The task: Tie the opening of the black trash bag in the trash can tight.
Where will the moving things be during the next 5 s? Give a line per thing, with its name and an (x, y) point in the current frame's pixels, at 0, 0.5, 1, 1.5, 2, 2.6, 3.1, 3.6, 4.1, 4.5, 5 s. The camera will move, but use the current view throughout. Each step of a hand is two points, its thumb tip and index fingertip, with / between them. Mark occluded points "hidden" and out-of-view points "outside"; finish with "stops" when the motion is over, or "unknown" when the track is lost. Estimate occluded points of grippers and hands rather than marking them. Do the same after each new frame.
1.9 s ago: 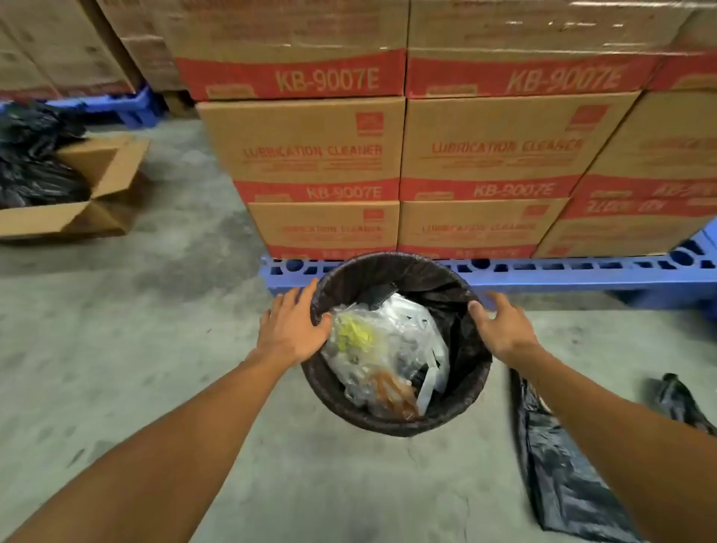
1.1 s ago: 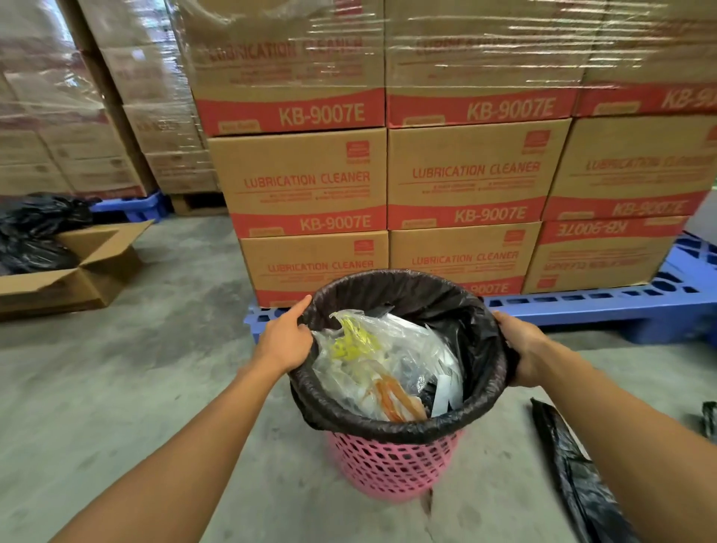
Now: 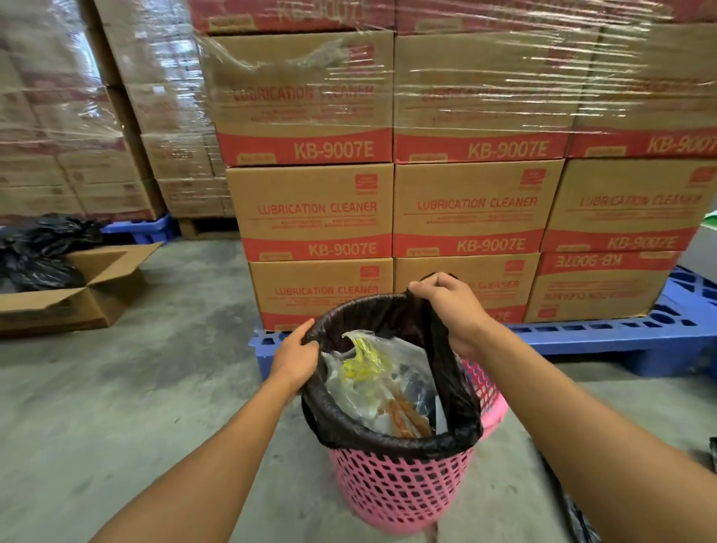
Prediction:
filled black trash bag: (390, 377) (392, 374) (388, 368) (401, 372) (406, 367) (398, 374) (401, 379) (404, 379) (405, 384) stops
left hand: (311, 336)/(312, 315) (308, 397)/(314, 398) (305, 256)/(304, 274) (421, 302)/(389, 274) (397, 266)/(407, 279) (383, 288)/(401, 303) (350, 314)/(370, 285) (378, 314)/(379, 304) (337, 374)/(343, 370) (353, 337)/(364, 333) (386, 333)/(392, 352)
right hand: (408, 280)/(421, 293) (464, 304)/(473, 293) (446, 262)/(437, 255) (403, 237)/(393, 242) (415, 231)/(396, 223) (393, 277)/(396, 284) (407, 292)/(401, 295) (388, 277)/(386, 286) (431, 315)/(433, 320) (414, 286)/(407, 297) (412, 302)/(408, 320)

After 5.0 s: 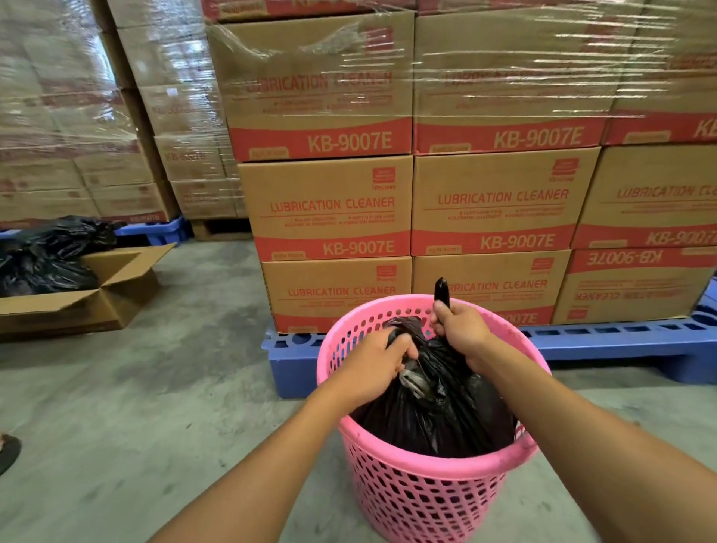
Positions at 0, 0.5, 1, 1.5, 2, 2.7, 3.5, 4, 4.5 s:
filled black trash bag: (434, 401) (437, 407) (431, 407) (434, 408) (437, 408) (435, 410) (435, 417) (420, 418) (430, 415)
left hand: (408, 337)/(415, 359) (394, 377)/(390, 395) (386, 279)/(399, 301) (432, 360)/(434, 351) (415, 332)/(424, 346) (421, 349)/(418, 345) (396, 355)/(405, 337) (401, 365)/(401, 353) (395, 360)/(401, 353)
right hand: (434, 303)/(430, 323) (448, 330)/(449, 337) (410, 336)/(407, 352) (419, 311)/(413, 315) (417, 305)/(412, 323) (442, 363)/(445, 371) (414, 363)/(416, 364) (402, 363)/(417, 364) (415, 361)/(398, 358)

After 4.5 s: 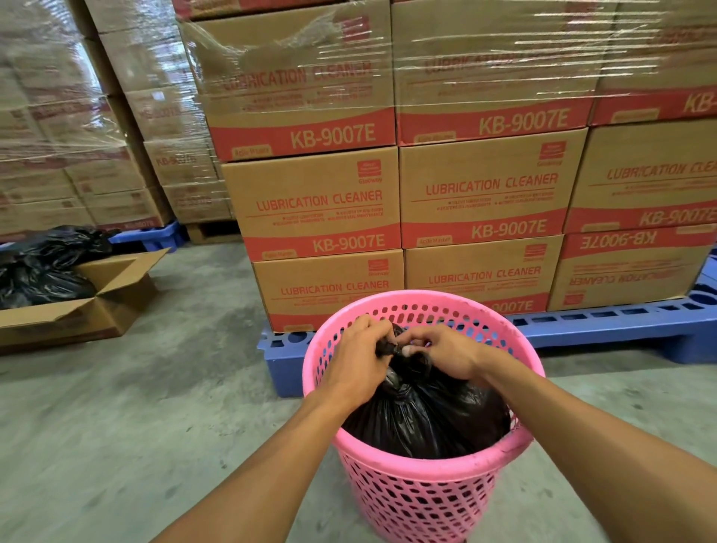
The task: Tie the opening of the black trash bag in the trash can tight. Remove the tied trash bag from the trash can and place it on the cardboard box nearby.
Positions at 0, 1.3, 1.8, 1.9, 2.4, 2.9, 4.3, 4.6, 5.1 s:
filled black trash bag: (423, 408) (410, 404) (416, 392) (420, 383) (432, 292) (257, 68) (22, 124) (37, 160) (76, 230)
left hand: (387, 354)/(391, 347) (323, 349)/(320, 329) (319, 349)/(319, 330) (319, 348)/(319, 329) (297, 319)/(310, 326) outside outside outside outside
right hand: (407, 354)/(389, 352) (394, 440)/(367, 373) (415, 362)/(386, 346) (420, 343)/(391, 326) (406, 195)/(385, 184) outside outside outside/(12, 81) (42, 175)/(58, 176)

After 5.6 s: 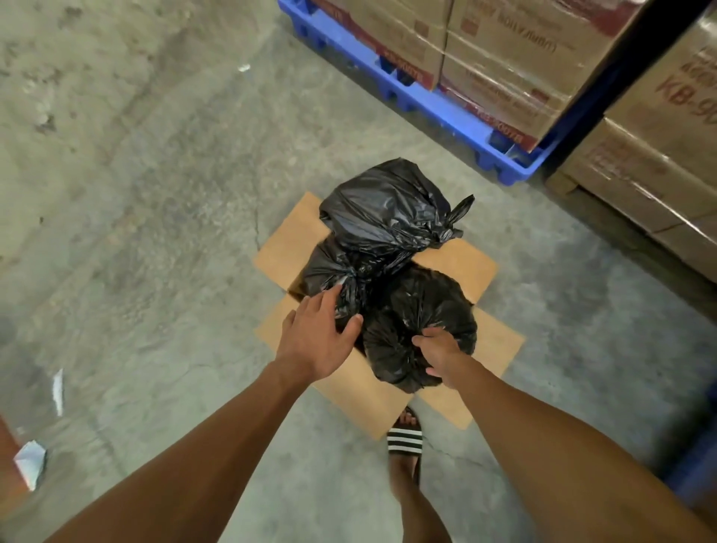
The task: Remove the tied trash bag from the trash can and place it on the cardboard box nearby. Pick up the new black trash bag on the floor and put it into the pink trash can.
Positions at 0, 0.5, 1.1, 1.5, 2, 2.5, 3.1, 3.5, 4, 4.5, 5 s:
filled black trash bag: (418, 327) (409, 342) stops
left hand: (357, 311)/(336, 280) (385, 335)/(357, 282) outside unknown
right hand: (413, 337)/(422, 331) (484, 351)/(493, 341) outside unknown

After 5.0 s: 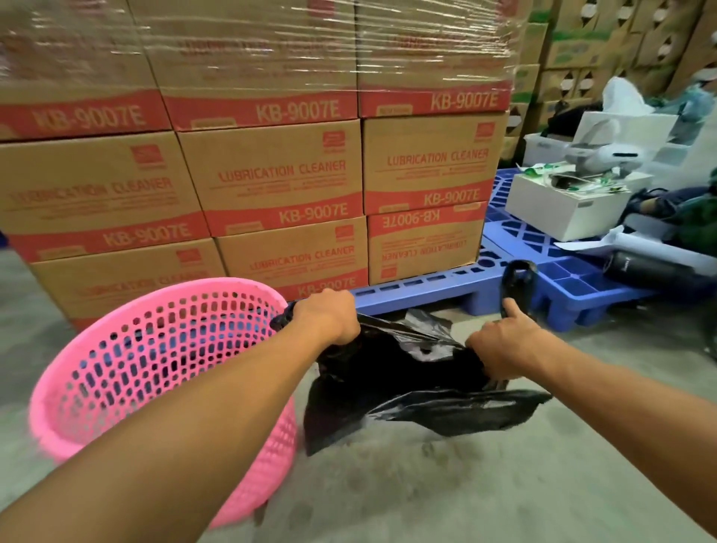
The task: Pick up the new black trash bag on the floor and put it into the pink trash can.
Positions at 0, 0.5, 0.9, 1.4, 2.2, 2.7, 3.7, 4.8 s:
empty black trash bag: (409, 378) (403, 399) (401, 397) (383, 318) (105, 110) (119, 286) (177, 365) (183, 356)
left hand: (343, 320)/(341, 314) (348, 314)/(367, 304) (341, 326)/(344, 289) (334, 322)/(319, 243) (37, 43)/outside (63, 219)/outside (73, 383)/(116, 356) (110, 309)/(97, 285)
right hand: (484, 354)/(484, 353) (452, 293)/(456, 308) (455, 346)/(442, 309) (435, 281)/(424, 239) outside (123, 206)/(145, 167) (225, 327)/(237, 320) (253, 271)/(236, 272)

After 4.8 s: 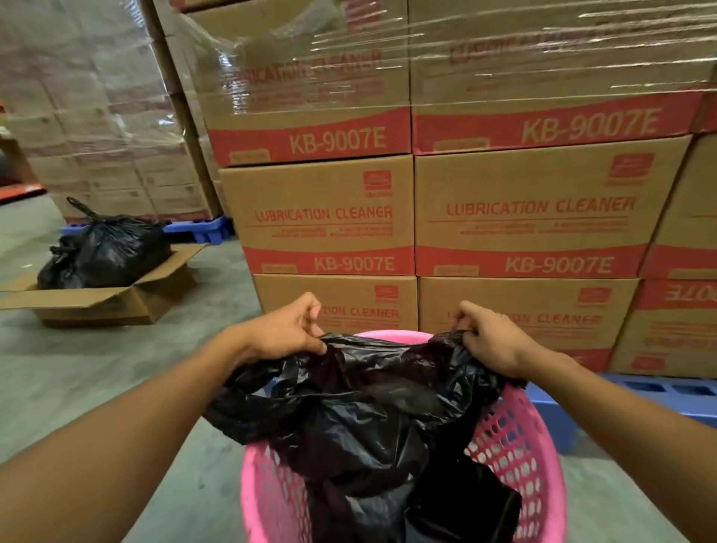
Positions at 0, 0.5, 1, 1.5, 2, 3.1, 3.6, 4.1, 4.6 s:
empty black trash bag: (381, 431) (389, 422) (393, 452) (393, 453) (398, 447) (403, 450) (396, 451) (390, 426) (397, 431)
left hand: (317, 350)/(312, 322) (334, 327)/(350, 333) (296, 352)/(307, 348) (293, 465)/(287, 440) outside/(283, 503) outside/(314, 536) (260, 440)/(264, 420) (267, 424)/(274, 427) (384, 499)/(353, 469)
right hand: (473, 335)/(452, 333) (486, 341)/(451, 338) (516, 388)/(493, 390) (493, 473)/(493, 438) outside/(549, 506) outside/(525, 526) (538, 461)/(523, 428) (474, 425)/(498, 370) (451, 475)/(458, 454)

